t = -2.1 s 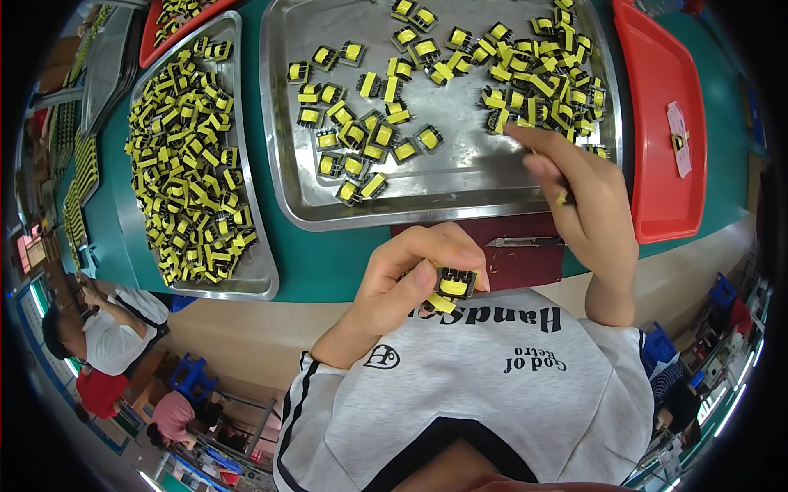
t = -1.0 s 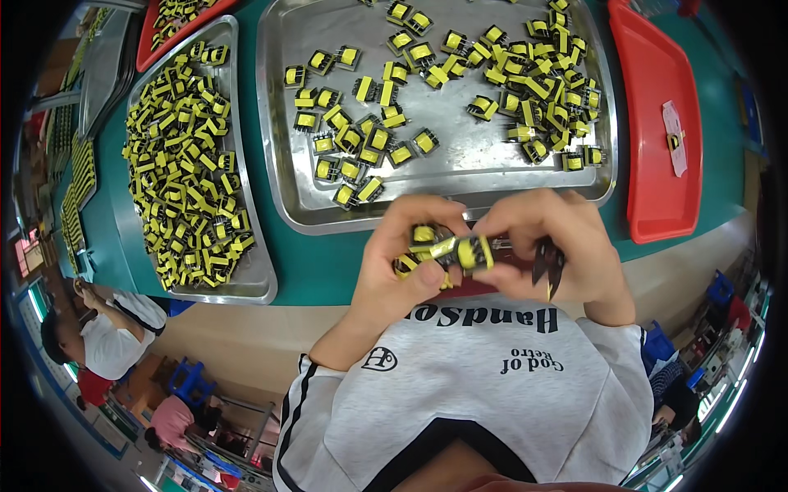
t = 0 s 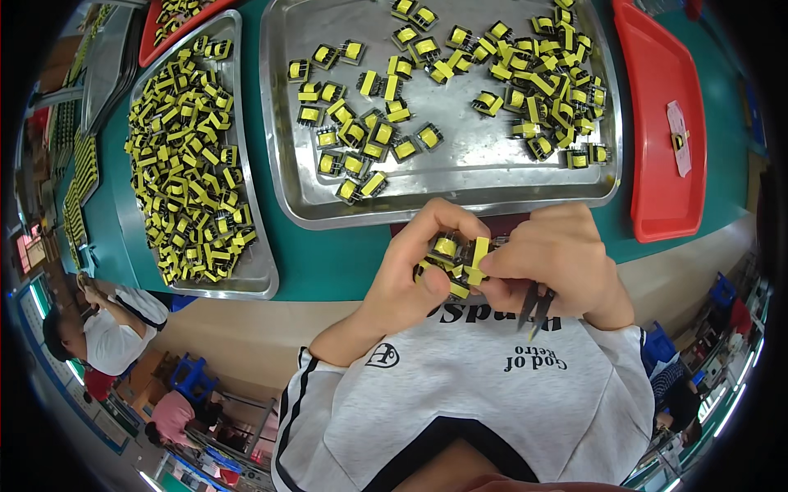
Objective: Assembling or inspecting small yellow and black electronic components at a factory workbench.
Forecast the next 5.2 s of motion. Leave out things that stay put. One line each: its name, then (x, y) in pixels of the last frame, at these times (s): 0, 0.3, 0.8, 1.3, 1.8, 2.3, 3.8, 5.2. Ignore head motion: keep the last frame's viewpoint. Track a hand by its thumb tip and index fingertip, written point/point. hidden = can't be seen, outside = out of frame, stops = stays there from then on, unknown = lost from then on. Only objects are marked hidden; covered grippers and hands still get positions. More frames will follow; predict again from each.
black tweezers: (536, 307) (540, 293) (537, 287) (568, 234) (523, 206) (461, 170) (535, 208) (560, 153)
bunch of yellow and black components: (441, 261) (455, 288) (453, 290) (160, 220) (194, 65) hidden hidden hidden
yellow and black component: (428, 137) (428, 137) (428, 137) (428, 137) (428, 137) (436, 153) (418, 261) hidden
yellow and black component: (488, 103) (488, 103) (488, 103) (488, 103) (488, 103) (488, 103) (477, 193) (453, 267)
left hand: (441, 275)/(482, 235) (440, 261)/(489, 248) (427, 272)/(487, 254) (173, 187)/(157, 176) (203, 67)/(197, 39) (375, 228)/(378, 192) (402, 267)/(420, 233) (420, 268)/(456, 224)
right hand: (486, 283)/(492, 267) (475, 279)/(487, 253) (477, 310)/(476, 228) (513, 205)/(518, 178) (502, 192)/(497, 156) (457, 184)/(455, 144) (497, 213)/(488, 177) (523, 152)/(531, 97)

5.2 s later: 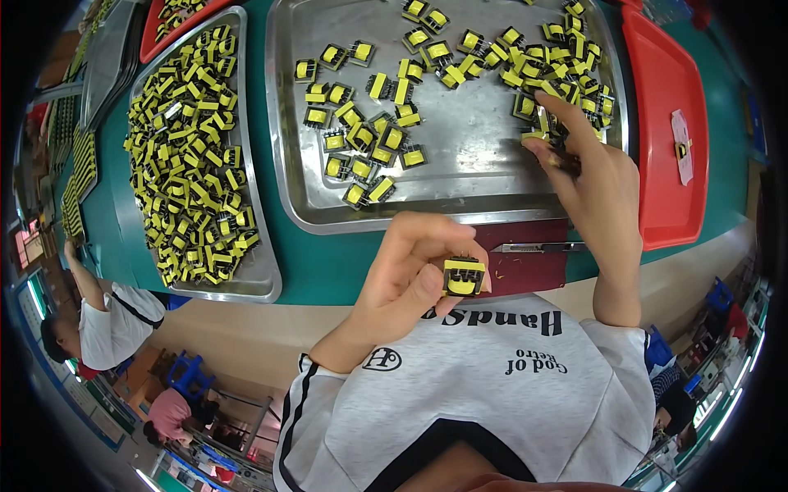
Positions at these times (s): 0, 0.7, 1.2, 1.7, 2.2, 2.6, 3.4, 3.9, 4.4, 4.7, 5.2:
black tweezers: (568, 162) (573, 231) (556, 280) (539, 306) (626, 184) (607, 186) (536, 274) (509, 271) (520, 282) (711, 244) (551, 283)
yellow and black component: (463, 277) (422, 262) (426, 263) (441, 258) (426, 267) hidden hidden hidden hidden hidden hidden
yellow and black component: (534, 139) (499, 203) (476, 275) (476, 267) (456, 276) (438, 269) hidden hidden hidden hidden hidden
yellow and black component: hidden hidden hidden hidden hidden hidden (463, 267) (463, 265) (462, 282) (453, 306) (492, 328)
left hand: (430, 277)/(465, 232) (417, 257)/(450, 222) (449, 279)/(453, 225) (475, 286)/(485, 229) (423, 292)/(474, 242) (384, 256)/(468, 246) (484, 292)/(480, 241) (492, 294)/(479, 240) (488, 304)/(467, 271) (472, 326)/(465, 303) (498, 352)/(496, 324)
right hand: (531, 160)/(541, 105) (514, 215)/(507, 180) (485, 300)/(479, 245) (483, 287)/(482, 258) (595, 172)/(620, 175) (577, 176)/(603, 160) (497, 289)/(510, 268) (495, 285)/(498, 274) (495, 299)/(499, 287) (701, 266)/(690, 211) (514, 315)/(508, 297)

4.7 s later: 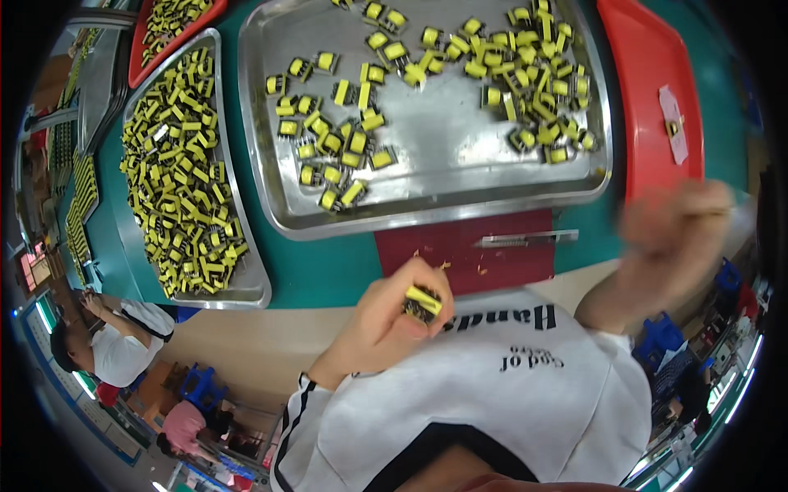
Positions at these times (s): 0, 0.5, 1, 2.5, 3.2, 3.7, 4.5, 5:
black tweezers: (702, 215) (527, 273) (617, 215) (562, 236) (541, 223) (545, 279) (532, 287) (525, 282)
yellow and black component: (422, 303) (472, 323) (396, 274) hidden hidden hidden hidden hidden
yellow and black component: (555, 154) (555, 154) (555, 154) (457, 271) (413, 239) hidden hidden hidden
yellow and black component: (521, 140) (521, 140) (521, 140) (521, 140) (480, 203) (446, 264) (454, 272) (448, 249)
left hand: (435, 321)/(440, 299) (477, 348)/(479, 319) (328, 235)/(386, 293) (434, 273)/(457, 228) (404, 248)/(429, 207) (416, 263)/(434, 213) (427, 265)/(463, 241) (454, 275)/(440, 227)
right hand: (693, 241)/(674, 182) (488, 309)/(482, 291) (588, 209)/(591, 194) (498, 279)/(514, 183) (491, 211)/(495, 176) (477, 281)/(473, 240) (457, 302)/(469, 254) (477, 280)/(486, 254)

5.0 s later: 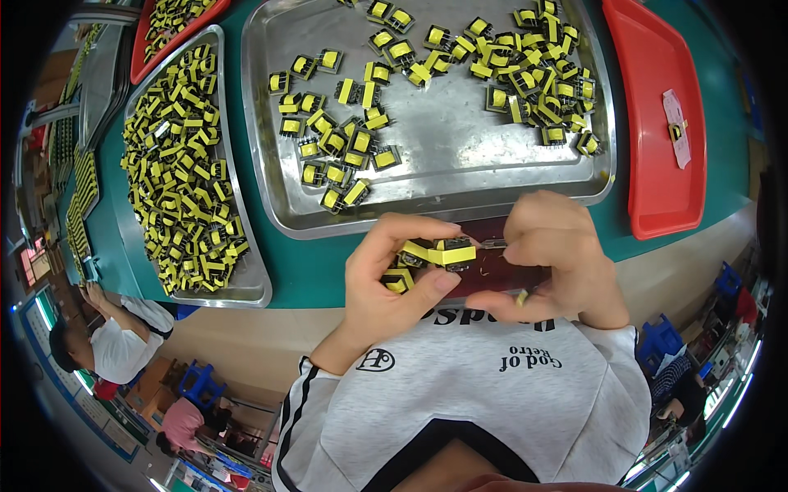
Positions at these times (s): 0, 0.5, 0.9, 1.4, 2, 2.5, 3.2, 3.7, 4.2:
black tweezers: (532, 288) (504, 255) (507, 259) (492, 256) (582, 171) (537, 273) (524, 289) (524, 303) (625, 167)
yellow and black component: (457, 253) (457, 266) (462, 268) (464, 269) (412, 272) (439, 258) hidden hidden hidden
yellow and black component: (553, 135) (553, 135) (553, 135) (553, 135) (551, 137) (466, 280) (461, 276) (467, 286) (439, 272)
left hand: (461, 279)/(448, 229) (464, 279)/(448, 242) (468, 281)/(456, 243) (480, 285)/(461, 244) (363, 234)/(423, 244) (454, 306)/(457, 221) (444, 290)/(445, 225) (460, 281)/(466, 245) (404, 274)/(453, 250)
right hand: (483, 284)/(495, 259) (509, 272)/(497, 258) (510, 279)/(499, 262) (499, 280)/(496, 261) (561, 165)/(569, 130) (475, 304)/(469, 247) (473, 289)/(473, 256) (467, 315)/(477, 264) (596, 148)/(617, 135)

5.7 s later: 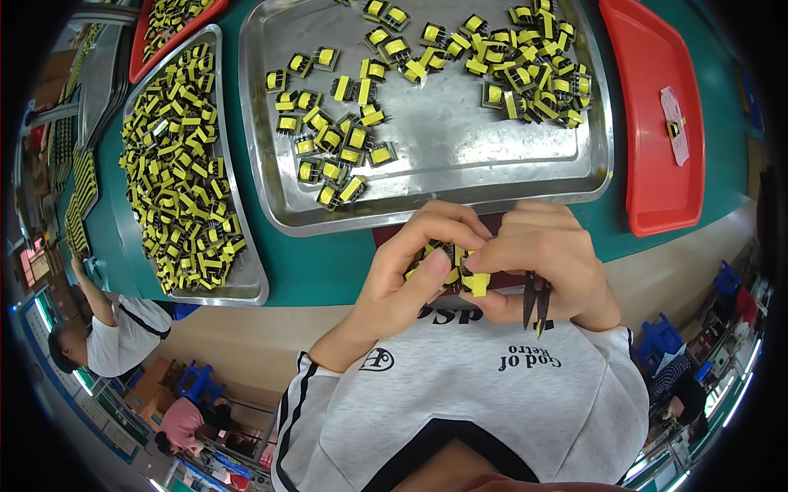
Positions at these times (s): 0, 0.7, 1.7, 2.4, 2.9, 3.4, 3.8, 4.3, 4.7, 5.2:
black tweezers: (537, 300) (553, 291) (544, 261) (511, 343) (529, 265) (540, 253) (563, 162) (541, 288) (530, 279) (518, 299)
yellow and black component: (474, 278) (468, 287) (449, 254) (454, 252) (456, 265) (461, 280) (427, 290) hidden hidden hidden
yellow and black component: hidden hidden hidden hidden hidden hidden (530, 110) (469, 282) (456, 281) (458, 273)
left hand: (456, 270)/(475, 244) (426, 295)/(467, 221) (427, 255)/(444, 225) (455, 270)/(442, 236) (448, 272)/(450, 236) (451, 282)/(465, 252) (426, 310)/(434, 258) (442, 288)/(470, 238) (439, 293)/(470, 265) (448, 283)/(468, 252)
right hand: (476, 291)/(478, 263) (473, 305)/(468, 255) (470, 281)/(486, 257) (466, 297)/(473, 298) (475, 277)/(489, 256) (480, 274)/(498, 232) (520, 160)/(535, 123) (487, 306)/(464, 247) (465, 300)/(464, 254) (463, 285)/(462, 258)

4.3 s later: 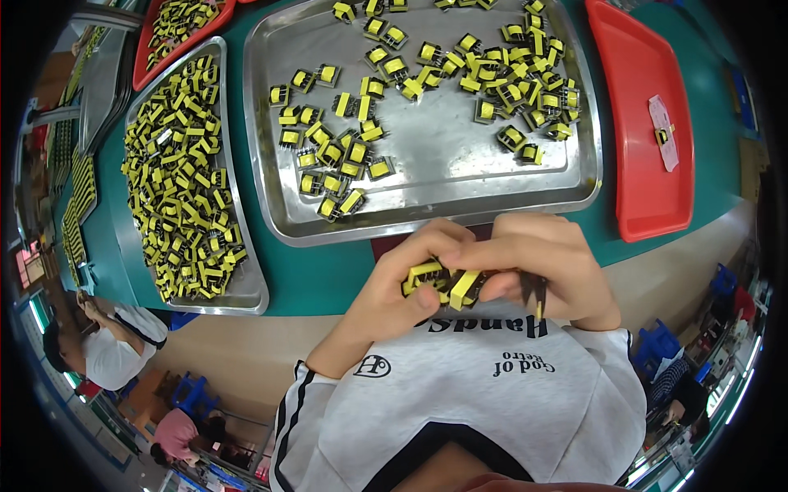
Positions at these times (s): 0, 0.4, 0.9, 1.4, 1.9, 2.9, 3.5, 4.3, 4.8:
black tweezers: (533, 290) (522, 283) (511, 302) (535, 278) (512, 280) (488, 275) (512, 268) (483, 271) hidden
yellow and black component: (464, 288) (452, 287) (453, 280) (461, 293) (443, 291) (456, 280) (462, 279) (461, 276) (158, 190)
left hand: (439, 293)/(464, 248) (437, 298)/(465, 273) (445, 289)/(463, 260) (451, 322)/(459, 240) (448, 298)/(434, 259) (445, 297)/(440, 261) (451, 295)/(445, 261) (452, 294)/(445, 263) (160, 202)/(144, 200)
right hand: (482, 308)/(459, 254) (461, 305)/(459, 261) (458, 292)/(457, 265) (470, 336)/(467, 267) (465, 323)/(467, 266) (496, 282)/(501, 265) (492, 286)/(494, 269) (496, 279)/(495, 260) (676, 389)/(620, 374)

